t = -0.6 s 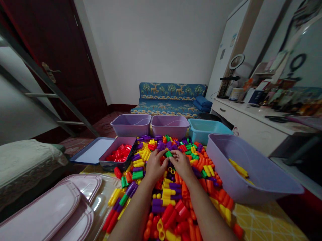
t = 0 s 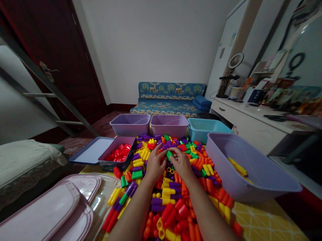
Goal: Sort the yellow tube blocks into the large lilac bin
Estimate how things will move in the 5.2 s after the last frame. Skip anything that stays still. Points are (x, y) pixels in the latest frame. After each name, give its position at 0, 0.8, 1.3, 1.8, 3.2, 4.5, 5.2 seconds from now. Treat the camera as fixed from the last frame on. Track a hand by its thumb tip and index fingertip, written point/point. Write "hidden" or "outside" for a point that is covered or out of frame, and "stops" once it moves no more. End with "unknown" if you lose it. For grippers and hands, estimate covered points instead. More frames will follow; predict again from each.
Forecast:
green tube block: (170, 155) (181, 147) (210, 127) hidden hidden hidden hidden
left hand: (164, 159)/(168, 150) (173, 154)/(173, 145) (173, 156)/(172, 148) (163, 153)/(167, 148) (163, 154)/(163, 147) (163, 154)/(165, 147) (162, 152)/(161, 149)
right hand: (171, 157)/(168, 150) (179, 149)/(181, 143) (187, 129)/(193, 124) (176, 157)/(175, 150) (169, 161)/(169, 152) (168, 158)/(168, 151) (168, 159)/(168, 147)

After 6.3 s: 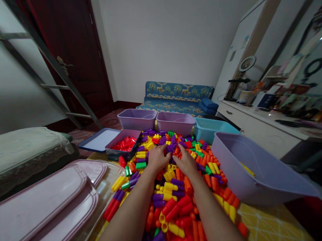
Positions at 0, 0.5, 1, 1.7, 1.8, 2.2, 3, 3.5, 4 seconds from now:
joined purple tube blocks: (171, 148) (170, 150) (169, 146) (172, 143) (172, 143) (172, 146) (173, 144) (164, 142) (164, 143)
left hand: (169, 153)/(169, 146) (167, 153)/(172, 143) (161, 150)/(162, 139) (172, 148)/(171, 141) (172, 149)/(170, 141) (172, 149)/(170, 147) (172, 147)/(171, 147) (165, 144)/(161, 140) (164, 142)/(161, 142)
right hand: (174, 155)/(176, 144) (174, 153)/(170, 142) (176, 152)/(175, 149) (176, 147)/(175, 143) (176, 147)/(175, 143) (174, 153)/(172, 145) (175, 147)/(173, 146) (172, 155)/(171, 147) (169, 149)/(165, 144)

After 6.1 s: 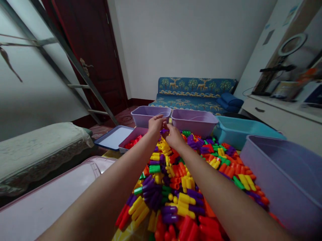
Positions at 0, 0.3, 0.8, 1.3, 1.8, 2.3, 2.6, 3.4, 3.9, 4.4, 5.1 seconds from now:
yellow tube blocks: hidden hidden (187, 169) (194, 156) (191, 155) (197, 155) (265, 142) (287, 172) stops
purple tube blocks: hidden hidden hidden hidden hidden hidden hidden hidden hidden (194, 159) (192, 151)
left hand: (165, 120)/(164, 115) (176, 143)/(179, 140) (188, 160)/(189, 151) (194, 166)/(194, 152) (186, 155)/(185, 149) (189, 156)/(193, 154) (202, 149)/(198, 134) (199, 161)/(200, 149) (188, 163)/(191, 149) (183, 154)/(183, 140) (191, 154)/(191, 151)
right hand: (164, 134)/(160, 126) (181, 154)/(178, 147) (191, 176)/(186, 163) (191, 155)/(192, 153) (193, 159)/(193, 160) (196, 159)/(196, 158) (265, 143)/(262, 140) (205, 157)/(205, 147) (199, 166)/(191, 148) (194, 164)/(190, 152) (196, 156)/(194, 150)

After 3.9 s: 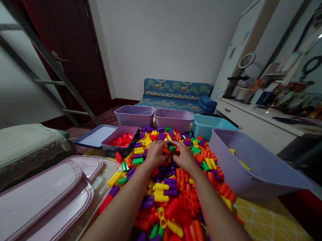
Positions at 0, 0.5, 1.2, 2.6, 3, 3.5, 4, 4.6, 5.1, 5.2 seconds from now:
purple tube blocks: hidden (173, 150) (171, 143) (185, 142) (187, 142) (186, 141) (171, 142) stops
left hand: (168, 154)/(171, 142) (163, 147)/(163, 135) (169, 146)/(169, 143) (174, 153)/(175, 149) (183, 170)/(183, 157) (176, 155)/(177, 151) (165, 138)/(169, 139) (168, 143)/(166, 133) (172, 146)/(171, 136) (173, 147)/(172, 137)
right hand: (176, 155)/(170, 141) (173, 154)/(169, 145) (173, 147)/(172, 142) (183, 142)/(185, 138) (184, 141)/(186, 138) (185, 140)/(186, 137) (174, 144)/(174, 138) (173, 145)/(176, 139) (172, 145)/(171, 144) (172, 145)/(172, 144)

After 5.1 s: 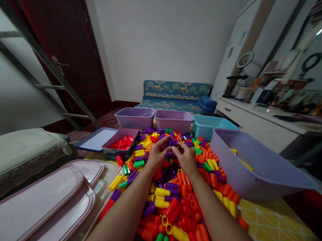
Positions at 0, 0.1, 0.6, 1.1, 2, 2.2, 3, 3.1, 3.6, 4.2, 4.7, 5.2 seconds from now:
purple tube blocks: (173, 143) (172, 144) (171, 144) (170, 144) (176, 153) (176, 153) hidden hidden hidden hidden hidden hidden
red tube block: hidden hidden hidden hidden hidden hidden hidden hidden (174, 138) (173, 144) (152, 129) hidden
left hand: (173, 148)/(171, 138) (173, 149)/(173, 139) (173, 148)/(172, 139) (172, 149)/(171, 140) (161, 143)/(161, 137) (160, 144)/(157, 144) (172, 151)/(170, 139) (172, 151)/(170, 138) (169, 149)/(170, 136) (170, 143)/(174, 144) (152, 136)/(153, 131) (126, 135)/(128, 131)
right hand: (173, 147)/(172, 145) (173, 147)/(173, 146) (173, 146)/(171, 143) (173, 147)/(172, 145) (182, 144)/(180, 142) (184, 149)/(186, 147) (174, 156)/(173, 141) (173, 156)/(171, 140) (174, 152)/(172, 137) (173, 153)/(171, 141) (169, 155)/(170, 139) (168, 155)/(170, 139)

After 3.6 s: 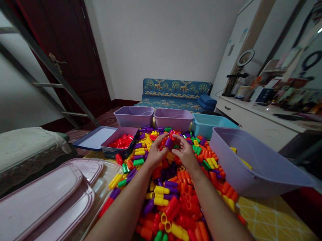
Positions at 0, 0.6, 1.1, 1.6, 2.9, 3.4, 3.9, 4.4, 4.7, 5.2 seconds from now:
red tube block: (174, 136) (172, 142) (151, 127) hidden hidden hidden hidden hidden hidden hidden
left hand: (168, 147)/(170, 134) (169, 141)/(173, 142) (151, 134)/(152, 130) (125, 134)/(127, 130) (166, 141)/(167, 138) (165, 140)/(165, 137) (173, 146)/(169, 134) (172, 148)/(170, 141) (171, 146)/(169, 140) (167, 143)/(167, 140)
right hand: (173, 150)/(172, 136) (173, 152)/(171, 139) (169, 154)/(170, 137) (168, 153)/(170, 138) (171, 148)/(172, 138) (176, 144)/(174, 140) (173, 146)/(173, 143) (172, 144)/(171, 144) (173, 145)/(172, 144) (170, 147)/(167, 144)

